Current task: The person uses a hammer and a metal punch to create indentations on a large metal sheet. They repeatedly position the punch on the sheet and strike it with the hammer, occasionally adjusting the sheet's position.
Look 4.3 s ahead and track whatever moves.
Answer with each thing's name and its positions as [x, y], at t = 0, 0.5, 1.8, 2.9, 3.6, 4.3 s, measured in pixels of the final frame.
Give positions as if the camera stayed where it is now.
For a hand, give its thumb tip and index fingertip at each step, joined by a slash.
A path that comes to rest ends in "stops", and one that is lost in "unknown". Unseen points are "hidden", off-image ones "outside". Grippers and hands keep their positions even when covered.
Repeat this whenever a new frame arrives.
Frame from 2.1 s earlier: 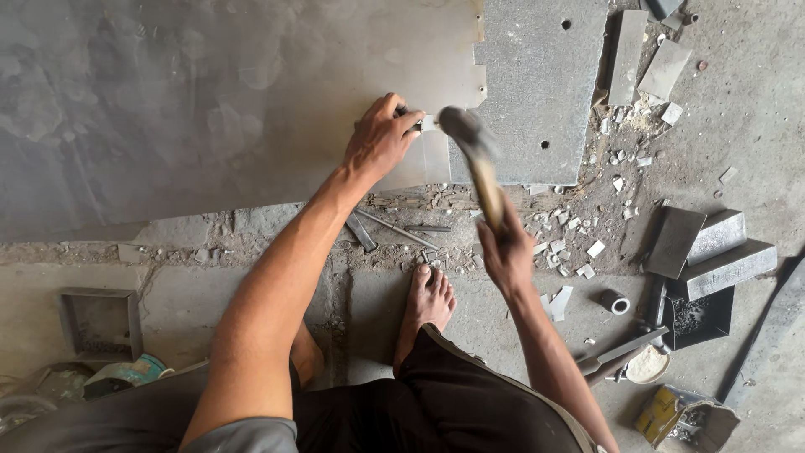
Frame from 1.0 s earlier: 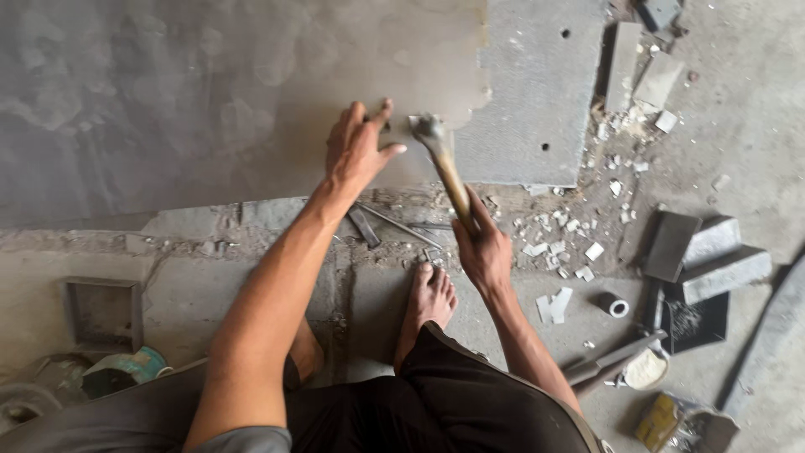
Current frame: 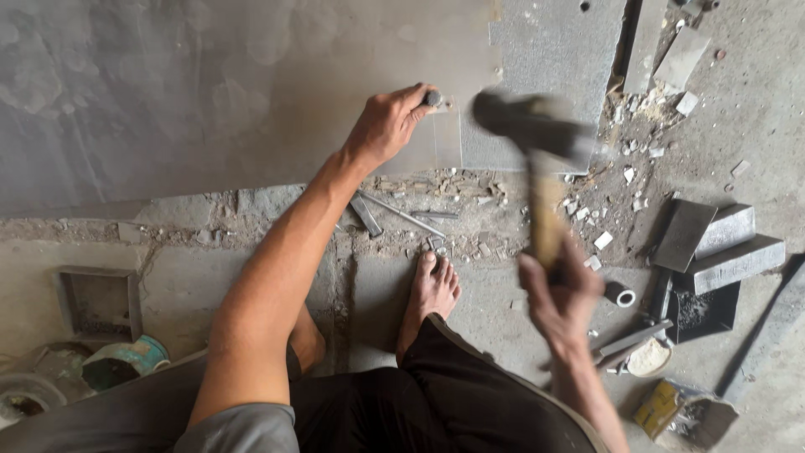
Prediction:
ball-peen hammer with wooden handle: [543, 189] [484, 155] [453, 155] [446, 159] [658, 312] [541, 186]
short blunt steel punch: [430, 99] [425, 94] [398, 66] [398, 33] [389, 45] [402, 47]
left hand: [430, 104]/[434, 94] [430, 101]/[432, 94] [411, 81]/[394, 64] [409, 69]/[389, 43] [406, 70]/[378, 45] [415, 73]/[389, 47]
right hand: [522, 252]/[543, 225] [488, 214]/[512, 173] [458, 203]/[473, 177] [452, 209]/[458, 207] [496, 223]/[501, 209] [532, 232]/[535, 237]

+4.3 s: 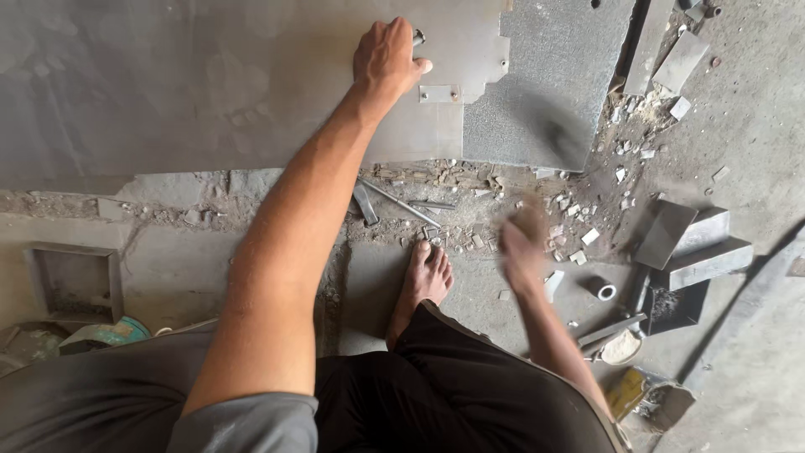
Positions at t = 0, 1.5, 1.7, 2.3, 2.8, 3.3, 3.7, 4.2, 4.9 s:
ball-peen hammer with wooden handle: [541, 182] [494, 274] [494, 274] [494, 274] [494, 274] [494, 274] [498, 261] [437, 195] [461, 201]
large notched metal sheet: [249, 83] [249, 83] [190, 39] [281, 31] [527, 54] [549, 58] [549, 58] [533, 49] [519, 48]
short blunt steel punch: [416, 38] [438, 220] stops
long pointed steel punch: [400, 203] [400, 203] [400, 203] [400, 203] [400, 203] [387, 189] [292, 43] [294, 13] [307, 26]
left hand: [425, 65]/[402, 37] [208, 128]/[171, 132] [159, 161]/[140, 179] [233, 139]/[235, 154] [461, 212]/[474, 195] [419, 217]/[425, 209] [317, 50]/[301, 35] [329, 36]/[276, 5] [333, 48]/[326, 56]
right hand: [530, 227]/[531, 232] [463, 129]/[480, 107] [450, 115]/[463, 102] [551, 128]/[548, 129] [740, 243]/[737, 241] [510, 264]/[513, 256] [485, 272]/[507, 260] [439, 204]/[445, 181] [467, 207]/[482, 181]

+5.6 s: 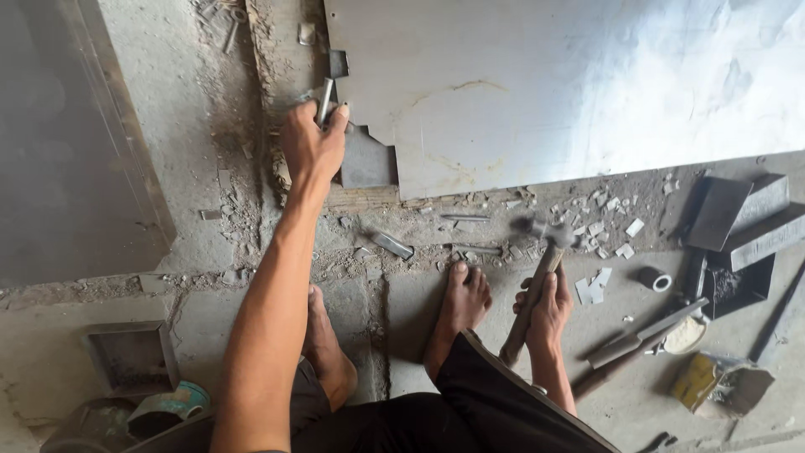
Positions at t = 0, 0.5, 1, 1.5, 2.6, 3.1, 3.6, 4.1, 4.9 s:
ball-peen hammer with wooden handle: [537, 287] [533, 288] [545, 284] [547, 287] [527, 221] [590, 248] [503, 223] [463, 174] [481, 180]
large notched metal sheet: [566, 86] [574, 87] [599, 78] [599, 78] [599, 78] [599, 78] [585, 61] [573, 55] [573, 55]
long pointed steel punch: [323, 106] [328, 120] [336, 112] [350, 110] [423, 122] [452, 119] [330, 86] [338, 82] [337, 94]
left hand: [343, 108]/[339, 121] [354, 113]/[335, 117] [320, 88]/[299, 79] [362, 93]/[339, 80] [419, 103]/[429, 106] [444, 110]/[458, 97] [343, 96]/[331, 96] [396, 129]/[330, 49] [394, 126]/[320, 59]
right hand: [553, 273]/[550, 255] [550, 276]/[539, 266] [546, 298]/[532, 273] [530, 307]/[539, 277] [529, 263]/[547, 208] [559, 282]/[585, 237] [496, 265]/[522, 215] [467, 211]/[486, 166] [482, 209]/[496, 184]

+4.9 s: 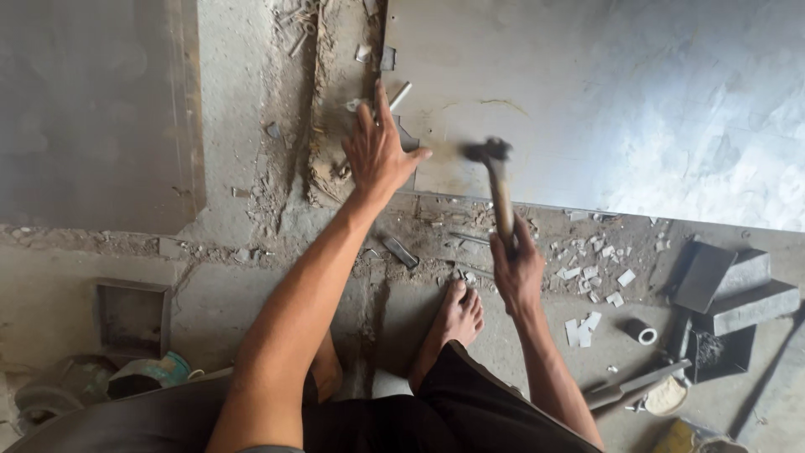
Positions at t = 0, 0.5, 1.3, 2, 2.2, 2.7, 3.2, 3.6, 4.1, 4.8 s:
ball-peen hammer with wooden handle: [502, 201] [539, 305] [545, 306] [545, 304] [542, 303] [559, 293] [551, 215] [530, 217] [575, 278] [477, 181]
large notched metal sheet: [596, 106] [598, 120] [583, 130] [589, 123] stops
long pointed steel punch: [387, 108] [371, 63] [342, 107] [353, 107] [375, 119] [383, 114] [452, 142] [453, 144] [480, 154] [399, 115]
left hand: [427, 147]/[375, 79] [414, 84]/[405, 86] [365, 119]/[361, 122] [360, 106]/[356, 93] [386, 116]/[380, 108] [399, 116]/[392, 96] [449, 141]/[469, 136] [451, 146]/[461, 144] [474, 155]/[486, 143] [423, 160]/[404, 98]
right hand: [496, 233]/[511, 213] [528, 321]/[537, 309] [532, 320]/[548, 303] [531, 321]/[546, 303] [529, 325]/[543, 305] [537, 333]/[548, 328] [549, 285]/[568, 239] [545, 287]/[562, 243] [556, 309]/[579, 274] [479, 217]/[497, 185]

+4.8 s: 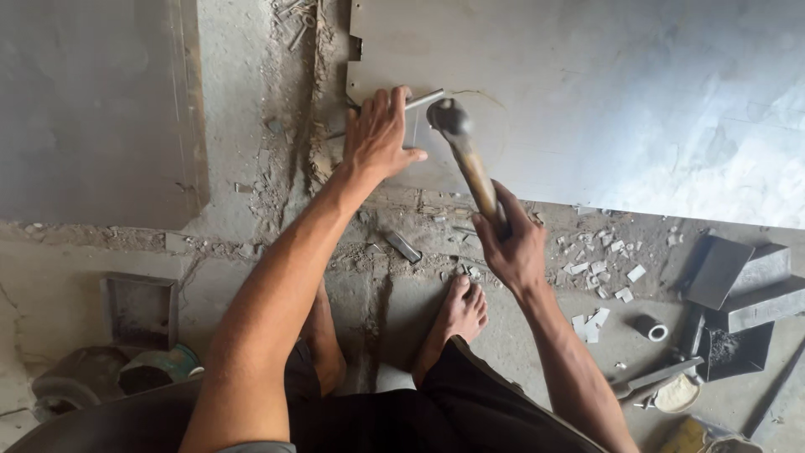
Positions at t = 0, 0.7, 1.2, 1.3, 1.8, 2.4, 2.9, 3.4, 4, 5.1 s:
ball-peen hammer with wooden handle: [475, 176] [479, 177] [527, 301] [528, 305] [538, 311] [541, 312] [544, 311] [570, 293] [532, 204] [532, 317]
large notched metal sheet: [579, 103] [579, 103] [578, 123] [603, 132] stops
long pointed steel punch: [396, 111] [392, 115] [335, 84] [385, 94] [417, 205] [422, 227] stops
small thin steel punch: [465, 230] [465, 230] [465, 230] [465, 230] [465, 230] [488, 235] [494, 112] [487, 114] [491, 128] [478, 233]
left hand: [421, 156]/[400, 93] [421, 156]/[400, 91] [357, 94]/[341, 100] [395, 105]/[378, 116] [437, 210]/[439, 202] [485, 245]/[483, 241] [480, 116]/[482, 113] [473, 118]/[476, 116] [482, 136]/[487, 132] [451, 254]/[454, 245]
right hand: [478, 213]/[495, 180] [479, 211]/[491, 193] [526, 313]/[513, 302] [527, 315]/[513, 306] [531, 314]/[522, 311] [533, 317]/[523, 313] [538, 320]/[528, 303] [550, 314]/[559, 291] [540, 253]/[557, 231] [707, 339]/[721, 341]

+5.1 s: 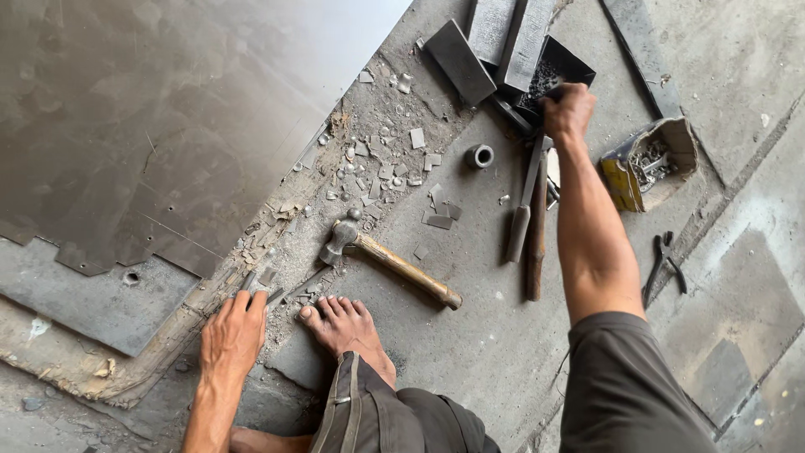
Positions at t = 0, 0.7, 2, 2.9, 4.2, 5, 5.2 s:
large notched metal sheet: [170, 120] [170, 120] [165, 99] [168, 134] [187, 108] stops
small thin steel punch: [253, 278] [257, 287] [219, 311] stops
left hand: [262, 309]/[258, 299] [266, 314]/[262, 301] [36, 257]/[38, 257] [100, 297]/[96, 294] [179, 266]/[173, 250] stops
right hand: [547, 99]/[558, 88] [596, 93]/[587, 83] [304, 266]/[299, 264] [227, 245]/[210, 251] [293, 274]/[287, 277] [262, 213]/[243, 215] [259, 211]/[240, 213]

